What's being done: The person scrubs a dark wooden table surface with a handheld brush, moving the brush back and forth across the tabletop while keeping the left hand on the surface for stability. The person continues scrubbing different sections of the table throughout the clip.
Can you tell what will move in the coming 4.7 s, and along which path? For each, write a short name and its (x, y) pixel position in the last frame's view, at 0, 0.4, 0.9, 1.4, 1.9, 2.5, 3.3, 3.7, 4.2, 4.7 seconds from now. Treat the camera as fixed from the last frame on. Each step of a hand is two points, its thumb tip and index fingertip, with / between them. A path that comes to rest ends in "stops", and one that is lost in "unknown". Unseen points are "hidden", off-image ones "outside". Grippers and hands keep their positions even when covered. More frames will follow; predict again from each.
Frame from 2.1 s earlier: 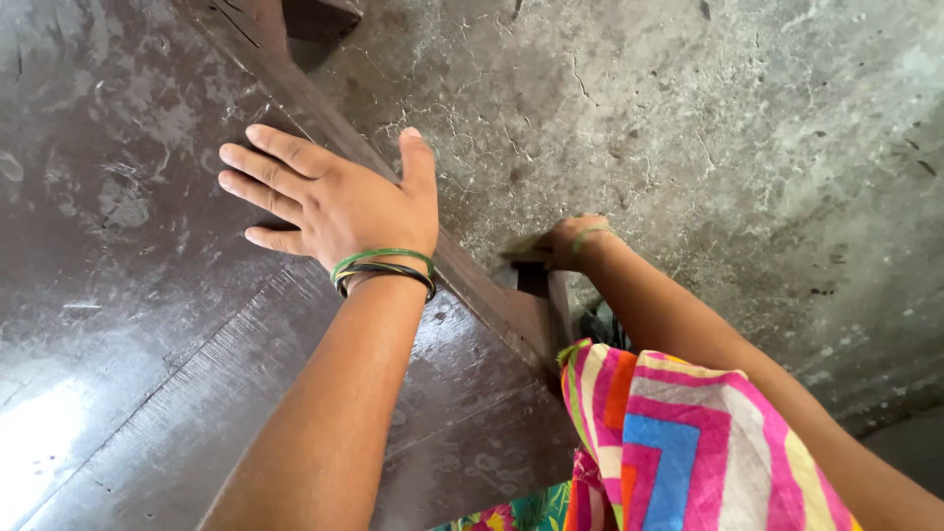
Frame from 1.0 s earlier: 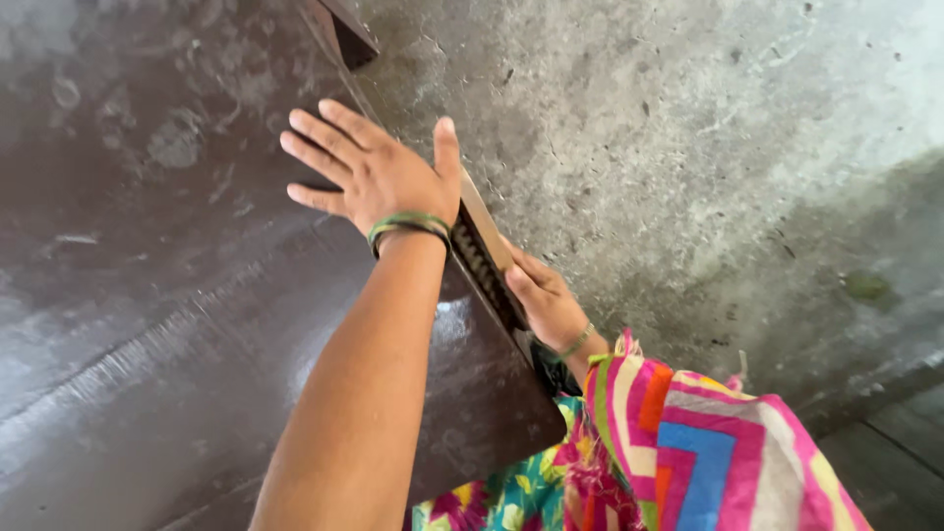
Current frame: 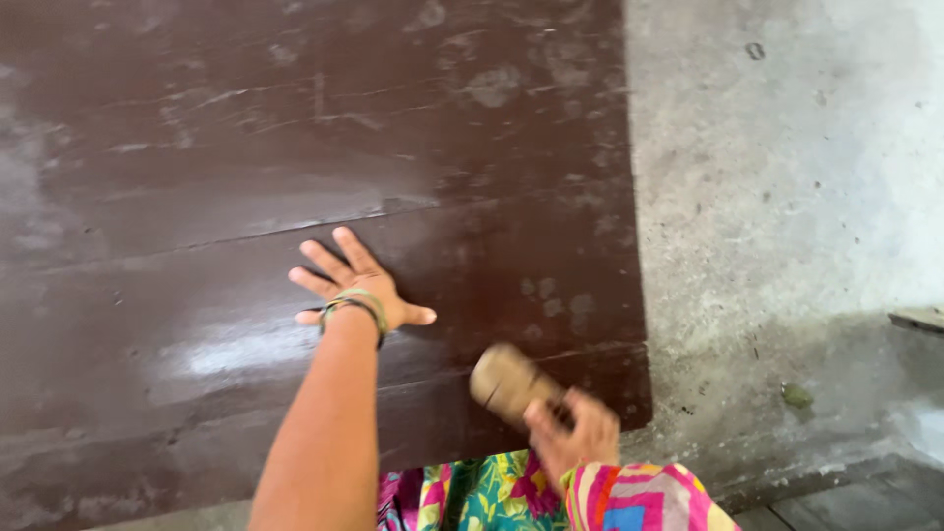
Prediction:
wooden scrub brush: (522, 391) (534, 38) (513, 41) (401, 200) (409, 210) outside (466, 141) outside (416, 19) (426, 219)
right hand: (535, 408)/(553, 374) (515, 116)/(540, 69) (515, 129)/(518, 67) (444, 261)/(415, 223) (558, 159)/(578, 116) (554, 168)/(576, 126) (551, 169)/(570, 130) (552, 170)/(573, 129) (554, 164)/(574, 122) (554, 160)/(576, 117)

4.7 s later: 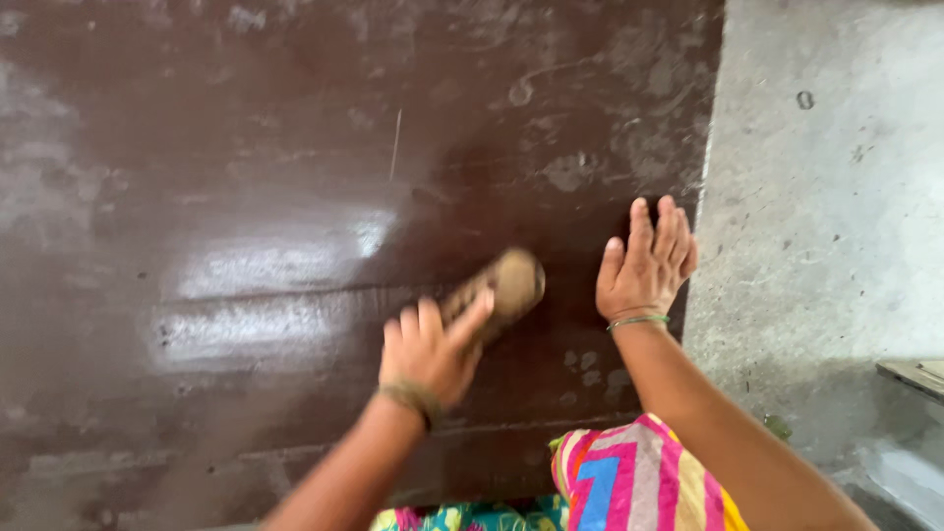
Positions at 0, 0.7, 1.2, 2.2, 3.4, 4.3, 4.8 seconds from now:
wooden scrub brush: (487, 301) (464, 367) (493, 472) (31, 454) (231, 250) outside (257, 165)
left hand: (477, 342)/(485, 285) (455, 409)/(453, 361) (492, 493)/(481, 450) (136, 445)/(33, 463) (265, 306)/(215, 254) (28, 254)/outside (269, 198)/(231, 155)
right hand: (614, 243)/(641, 203) (614, 238)/(640, 196) (618, 234)/(644, 194) (470, 313)/(535, 319) (480, 320)/(540, 324) (478, 320)/(537, 324) (472, 326)/(532, 329)

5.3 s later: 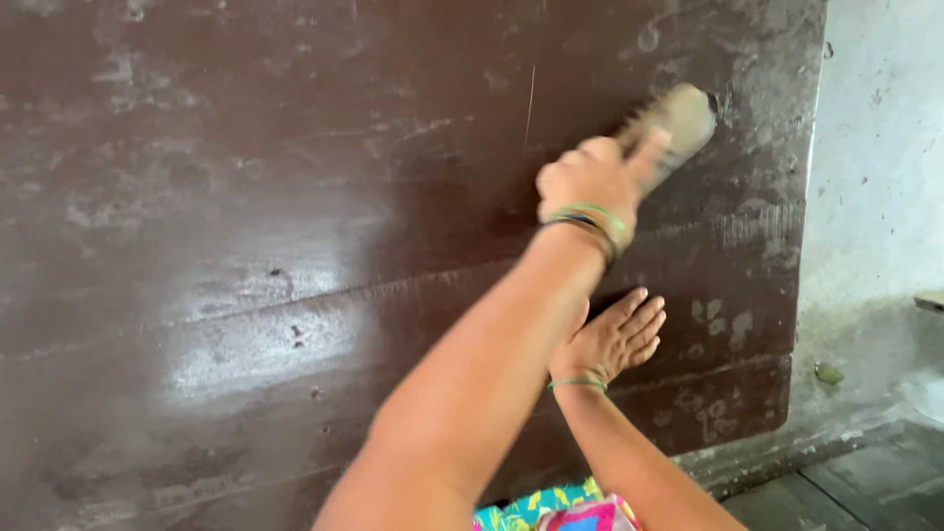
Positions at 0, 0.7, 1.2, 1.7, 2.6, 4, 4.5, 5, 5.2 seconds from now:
wooden scrub brush: (658, 140) (657, 145) (242, 324) outside (160, 47) (157, 114) (123, 76) outside outside
left hand: (607, 168)/(626, 91) (630, 195)/(638, 110) (294, 355)/(218, 312) outside (181, 125)/(123, 74) (154, 178)/(132, 85) (159, 154)/(83, 54) outside (188, 75)/outside
right hand: (581, 296)/(646, 289) (576, 299)/(648, 292) (582, 285)/(643, 285) (341, 98)/(408, 70) (364, 120)/(426, 87) (369, 125)/(430, 93) (364, 121)/(426, 90) stops

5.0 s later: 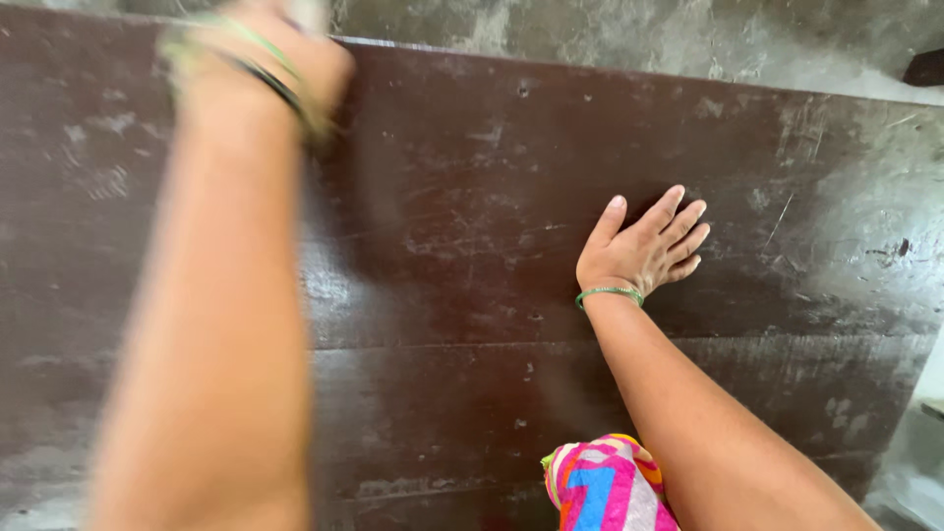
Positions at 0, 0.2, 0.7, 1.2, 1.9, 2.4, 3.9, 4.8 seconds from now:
wooden scrub brush: (298, 15) (555, 96) (253, 173) (213, 175) (182, 283) (444, 406) (153, 450) outside
left hand: (324, 92)/(295, 30) (550, 159)/(530, 69) (336, 227)/(243, 167) (289, 240)/(199, 178) (268, 322)/(171, 284) (439, 448)/(424, 408) (214, 477)/(126, 477) (61, 428)/outside
right hand: (617, 203)/(682, 189) (615, 203)/(681, 190) (613, 202)/(680, 189) (619, 196)/(682, 184) (622, 188)/(683, 178) (633, 183)/(691, 174) (476, 304)/(529, 283) (318, 321)/(377, 305)

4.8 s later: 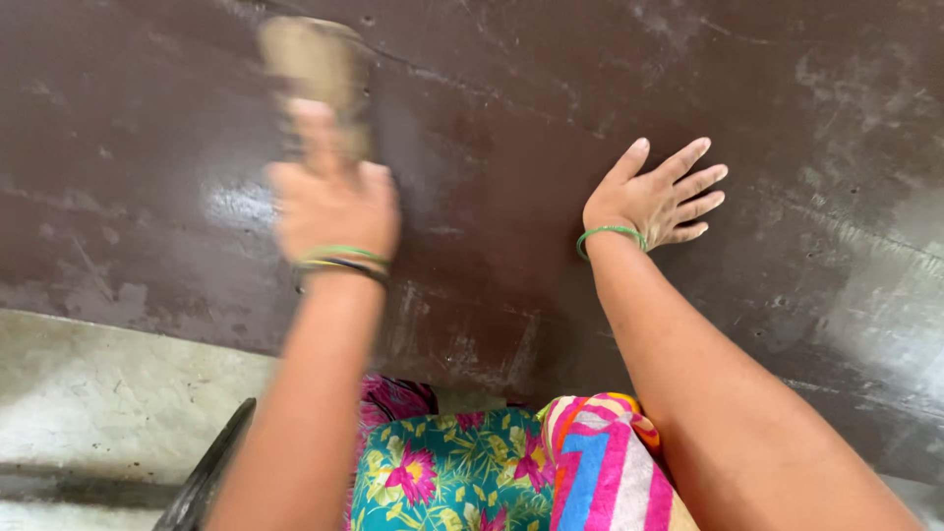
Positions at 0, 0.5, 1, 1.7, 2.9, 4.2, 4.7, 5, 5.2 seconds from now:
wooden scrub brush: (320, 103) outside (497, 66) (500, 23) outside outside outside outside outside
left hand: (371, 176)/(304, 107) (288, 74)/outside (477, 142)/(476, 53) (472, 101)/(472, 7) (608, 65)/outside (445, 2)/outside (445, 4)/outside outside outside
right hand: (640, 143)/(708, 140) (640, 145)/(706, 144) (642, 149)/(709, 146) (640, 148)/(707, 146) (629, 153)/(701, 149) (871, 22)/outside outside outside outside

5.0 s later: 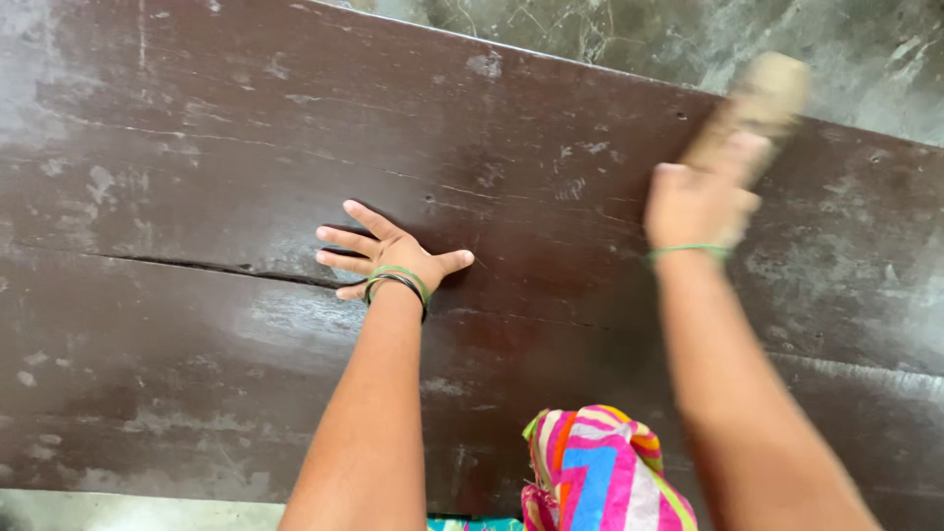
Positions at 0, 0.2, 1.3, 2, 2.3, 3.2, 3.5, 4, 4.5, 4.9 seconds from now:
wooden scrub brush: (745, 130) (372, 128) (634, 136) (386, 14) (31, 116) (488, 162) (255, 154) (559, 137) (463, 192) (138, 92)
left hand: (470, 256)/(340, 207) (472, 249)/(340, 208) (304, 256)/(172, 178) (304, 264)/(191, 182) (299, 271)/(211, 184) (303, 264)/(200, 181) (307, 238)/(181, 178) (301, 264)/(186, 184) (235, 254)/(119, 159) (95, 196)/outside
right hand: (669, 174)/(756, 136) (424, 199)/(416, 130) (569, 163)/(644, 133) (350, 92)/(401, 48) (143, 163)/(75, 79) (444, 209)/(493, 161) (272, 233)/(283, 169) (500, 168)/(566, 144) (428, 248)/(474, 208) (147, 186)/(157, 117)

